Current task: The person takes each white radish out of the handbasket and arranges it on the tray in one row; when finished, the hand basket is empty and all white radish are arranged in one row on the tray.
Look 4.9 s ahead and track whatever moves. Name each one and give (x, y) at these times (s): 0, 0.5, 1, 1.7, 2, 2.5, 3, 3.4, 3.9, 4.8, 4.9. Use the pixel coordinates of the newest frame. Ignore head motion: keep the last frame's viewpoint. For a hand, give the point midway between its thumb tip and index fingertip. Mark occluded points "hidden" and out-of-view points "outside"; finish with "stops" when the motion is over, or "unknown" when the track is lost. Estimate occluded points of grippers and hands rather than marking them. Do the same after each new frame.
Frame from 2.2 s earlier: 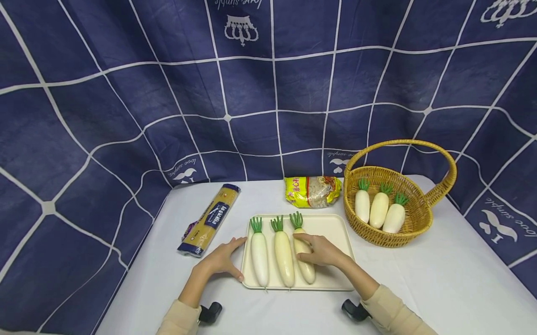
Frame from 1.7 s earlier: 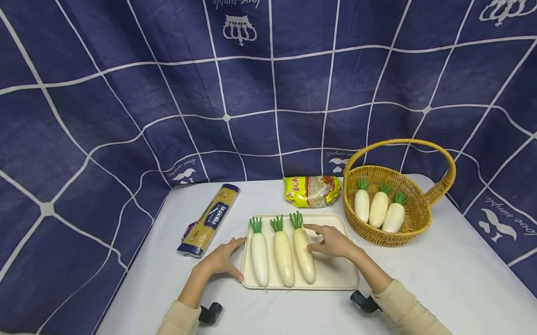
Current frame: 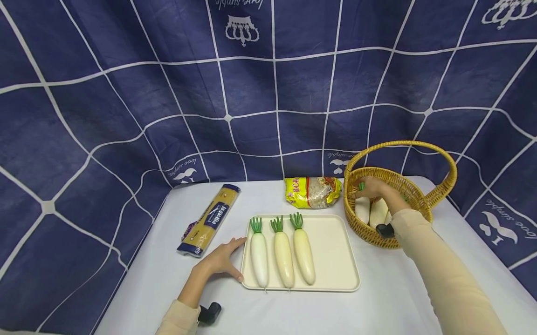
white radish with green leaves: (362, 208) (362, 208) (363, 210) (362, 210) (362, 208) (361, 202) (363, 198) (364, 198) (368, 198) (370, 205) (369, 206)

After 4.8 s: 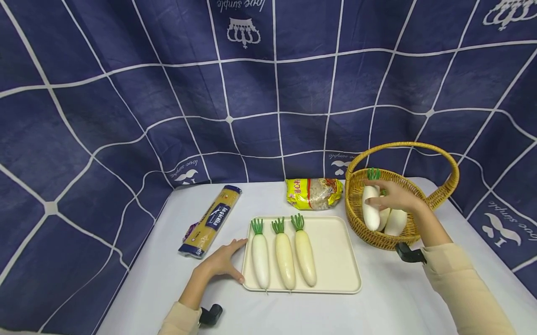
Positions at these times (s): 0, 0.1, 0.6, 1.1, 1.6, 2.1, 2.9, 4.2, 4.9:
white radish with green leaves: (371, 206) (371, 207) (365, 215) (359, 222) (357, 228) (347, 235) (333, 248) (327, 253) (321, 255)
right hand: (365, 193) (365, 194) (358, 202) (352, 209) (349, 215) (339, 223) (323, 237) (316, 244) (311, 246)

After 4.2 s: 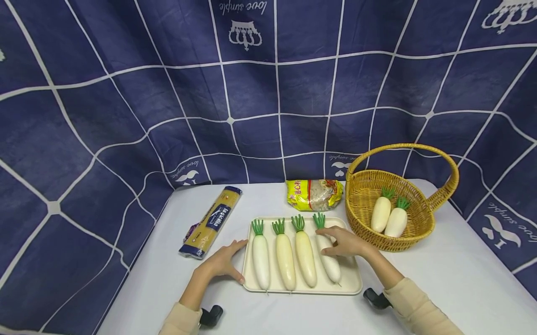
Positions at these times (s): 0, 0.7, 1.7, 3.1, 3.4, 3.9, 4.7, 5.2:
right hand: (317, 245) (311, 247) (316, 241) (367, 191) (370, 193) (374, 198) (372, 203) (372, 208)

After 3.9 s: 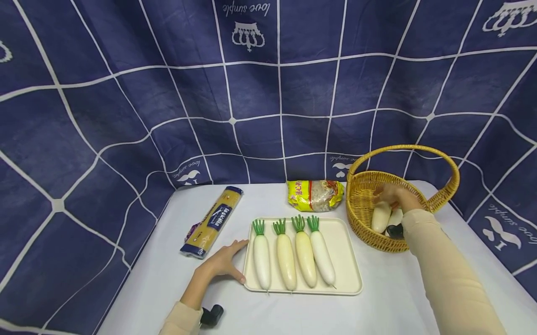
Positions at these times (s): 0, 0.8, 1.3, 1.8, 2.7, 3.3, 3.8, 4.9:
cream-white radish with green leaves: (381, 215) (380, 215) (379, 215) (379, 215) (378, 212) (376, 208) (376, 207) (370, 208)
right hand: (375, 199) (373, 203) (373, 209) (371, 211) (372, 204) (370, 198) (370, 198) (362, 200)

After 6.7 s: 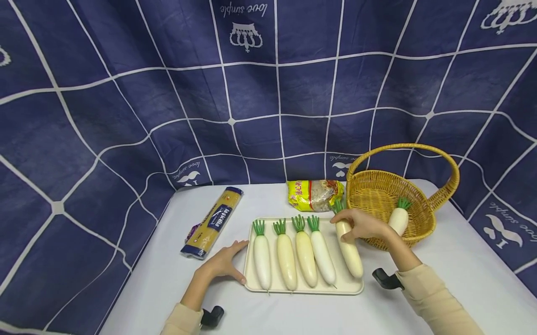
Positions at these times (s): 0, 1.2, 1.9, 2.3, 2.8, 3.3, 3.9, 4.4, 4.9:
cream-white radish with green leaves: (348, 246) (344, 254) (342, 255) (338, 257) (335, 258) stops
right hand: (336, 234) (329, 241) (329, 241) (326, 243) (324, 243) (324, 243) (322, 242) (325, 232) (348, 208)

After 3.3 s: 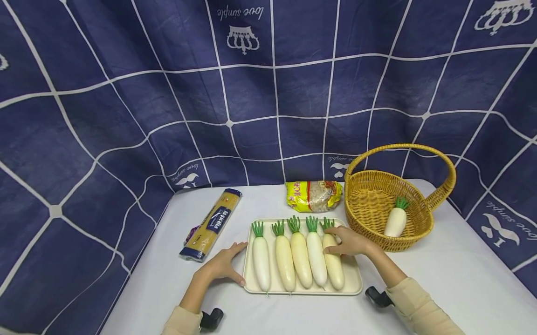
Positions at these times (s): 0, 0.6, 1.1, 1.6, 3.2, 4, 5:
white radish with green leaves: (395, 222) (395, 222) (395, 222) (395, 222) (395, 223) (395, 223) (389, 210)
right hand: (323, 244) (321, 243) (324, 233) (346, 209) (401, 207) (398, 217) (391, 198)

